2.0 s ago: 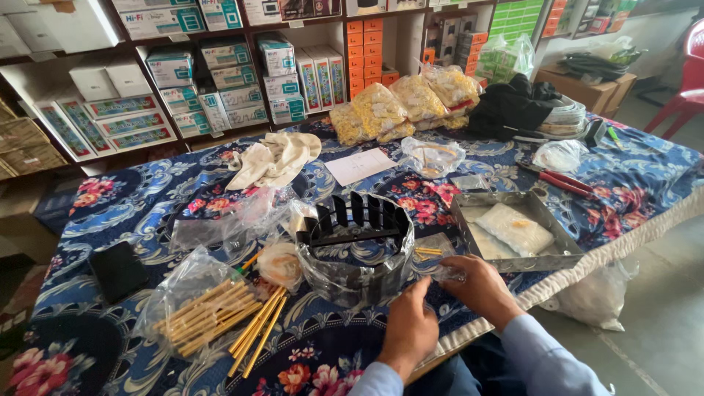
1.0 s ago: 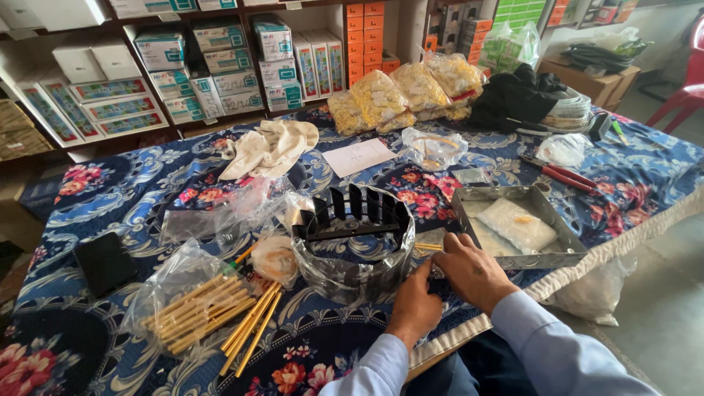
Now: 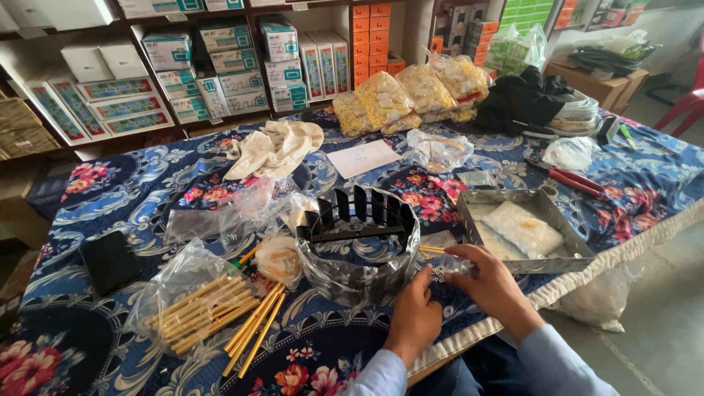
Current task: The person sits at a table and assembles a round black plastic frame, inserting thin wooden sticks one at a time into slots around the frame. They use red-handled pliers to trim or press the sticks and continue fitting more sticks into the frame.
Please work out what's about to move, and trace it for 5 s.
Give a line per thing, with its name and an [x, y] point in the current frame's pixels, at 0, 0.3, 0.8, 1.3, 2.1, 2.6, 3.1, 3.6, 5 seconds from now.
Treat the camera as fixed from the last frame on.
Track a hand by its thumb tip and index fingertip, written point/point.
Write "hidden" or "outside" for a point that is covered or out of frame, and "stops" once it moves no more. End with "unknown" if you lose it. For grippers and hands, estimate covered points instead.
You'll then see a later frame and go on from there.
round black frame in clear wrap: [357, 244] [357, 244] [357, 244] [357, 244] [357, 244] [357, 244] [357, 244] [358, 240] [364, 281]
small clear bag of screws: [451, 265] [458, 266] [459, 253] [453, 218] [463, 209] stops
thin golden stick: hidden hidden hidden hidden [265, 306] [374, 315] [426, 303] [438, 310] [464, 306]
left hand: [431, 304]/[428, 264] [439, 302]/[433, 261] [435, 300]/[429, 270] [420, 335]/[422, 316] [268, 338]/[257, 336] [370, 348]/[358, 343] [406, 338]/[390, 321] [373, 290]/[366, 262] [367, 347]/[363, 336]
right hand: [451, 280]/[450, 253] [462, 273]/[454, 248] [468, 248]/[462, 248] [449, 228]/[458, 206] [391, 358]/[387, 349] [375, 342]/[370, 330] [423, 323]/[417, 319] [443, 312]/[434, 310] [474, 309]/[463, 296]

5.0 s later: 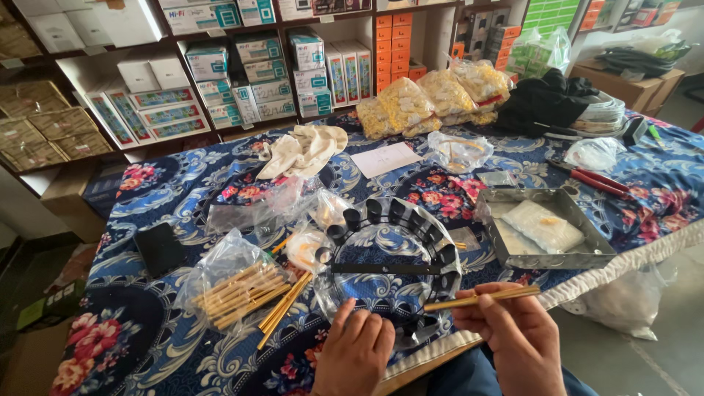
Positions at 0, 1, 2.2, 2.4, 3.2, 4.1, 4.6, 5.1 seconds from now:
round black frame in clear wrap: [386, 272] [396, 278] [395, 272] [397, 273] [408, 289] [524, 335] [487, 283] [489, 257]
thin golden stick: [482, 297] [414, 323] [434, 327] [434, 345] hidden hidden hidden hidden
left hand: [388, 334]/[384, 323] [390, 349]/[389, 329] [390, 337]/[391, 321] [390, 338]/[390, 324] [418, 366]/[413, 356] outside [461, 354]/[460, 351] [472, 344]/[466, 331]
right hand: [492, 300]/[481, 288] [414, 332]/[405, 315] [437, 336]/[440, 314] [429, 352]/[432, 334] [445, 376]/[453, 354] outside outside/[498, 384] [482, 378]/[495, 366]

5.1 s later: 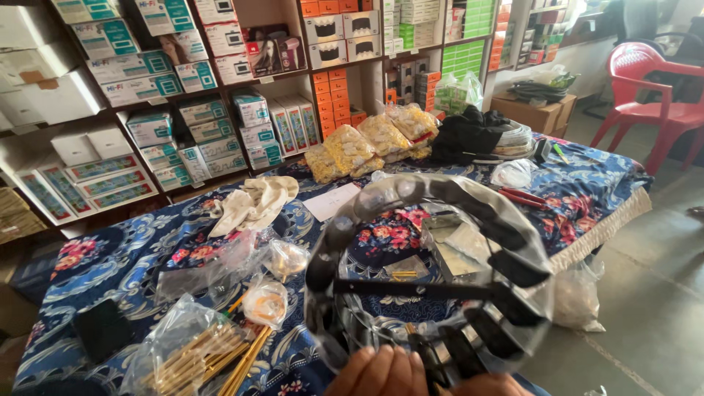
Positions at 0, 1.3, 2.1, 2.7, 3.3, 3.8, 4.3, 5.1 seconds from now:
round black frame in clear wrap: [427, 280] [347, 308] [341, 306] [343, 306] [348, 308] stops
left hand: [423, 366]/[416, 355] [365, 379]/[360, 360] [374, 373]/[364, 363] [375, 378]/[366, 367] [389, 373]/[372, 370] [390, 381]/[375, 371] stops
right hand: outside/[448, 384] [378, 386]/[377, 374] [379, 380]/[375, 369] [374, 392]/[375, 376] [432, 297]/[437, 293] [424, 298]/[431, 295] [425, 296]/[429, 293] [360, 344]/[364, 341]

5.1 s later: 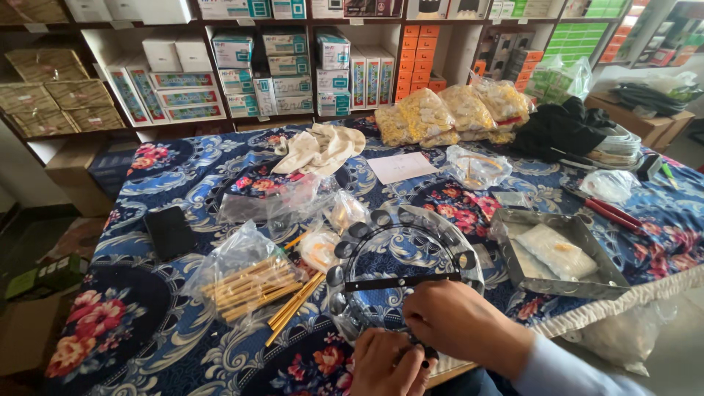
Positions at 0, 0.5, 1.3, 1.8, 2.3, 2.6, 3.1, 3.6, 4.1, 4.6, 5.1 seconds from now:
right hand: [412, 320]/[415, 317] [423, 323]/[423, 320] [423, 321]/[422, 319] [427, 322]/[427, 321] [424, 326]/[421, 322] [424, 326]/[423, 323] [431, 333]/[424, 320] [425, 334]/[421, 321] [420, 333]/[422, 321] stops

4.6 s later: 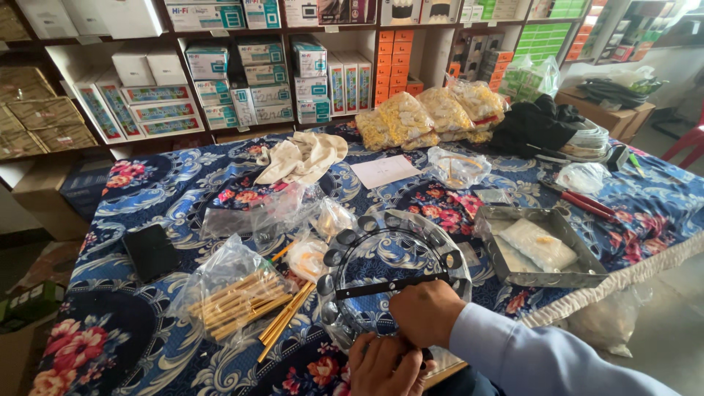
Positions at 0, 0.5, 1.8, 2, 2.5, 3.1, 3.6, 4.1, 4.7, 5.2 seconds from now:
left hand: [433, 359]/[416, 351] [433, 360]/[416, 351] [432, 362]/[415, 352] [431, 361]/[415, 351] [430, 361]/[414, 352] [434, 360]/[416, 351] [432, 361]/[414, 352] [431, 365]/[416, 352] [438, 362]/[399, 345] [436, 363]/[388, 327]

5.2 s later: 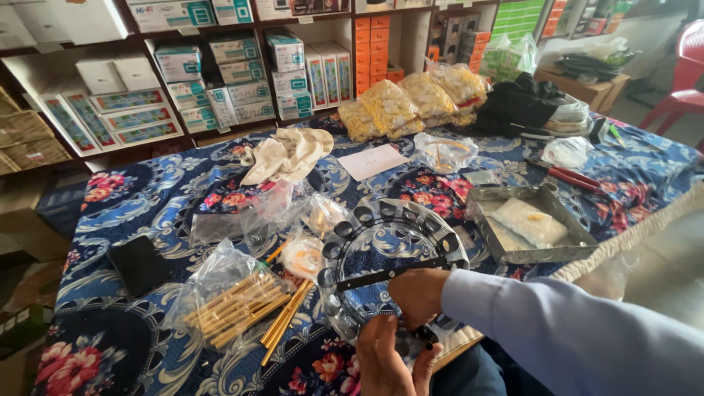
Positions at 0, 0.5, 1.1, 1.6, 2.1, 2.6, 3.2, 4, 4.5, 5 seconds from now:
round black frame in clear wrap: [393, 274] [388, 273] [396, 281] [397, 260] [403, 264] [404, 265] [400, 263] [405, 264] [405, 265] [398, 267]
left hand: [439, 347]/[390, 317] [372, 349]/[357, 342] [390, 329]/[379, 320] [363, 300]/[345, 293] [379, 324]/[365, 313] [383, 332]/[371, 331] [381, 338]/[369, 344] [386, 338]/[374, 326] [385, 341]/[377, 328] [385, 342]/[376, 332]
right hand: [410, 328]/[419, 312] [408, 315]/[407, 306] [404, 336]/[406, 325] [384, 309]/[375, 297] [376, 304]/[378, 299] [374, 306]/[380, 297] [370, 303]/[380, 298] [374, 306]/[379, 303] stops

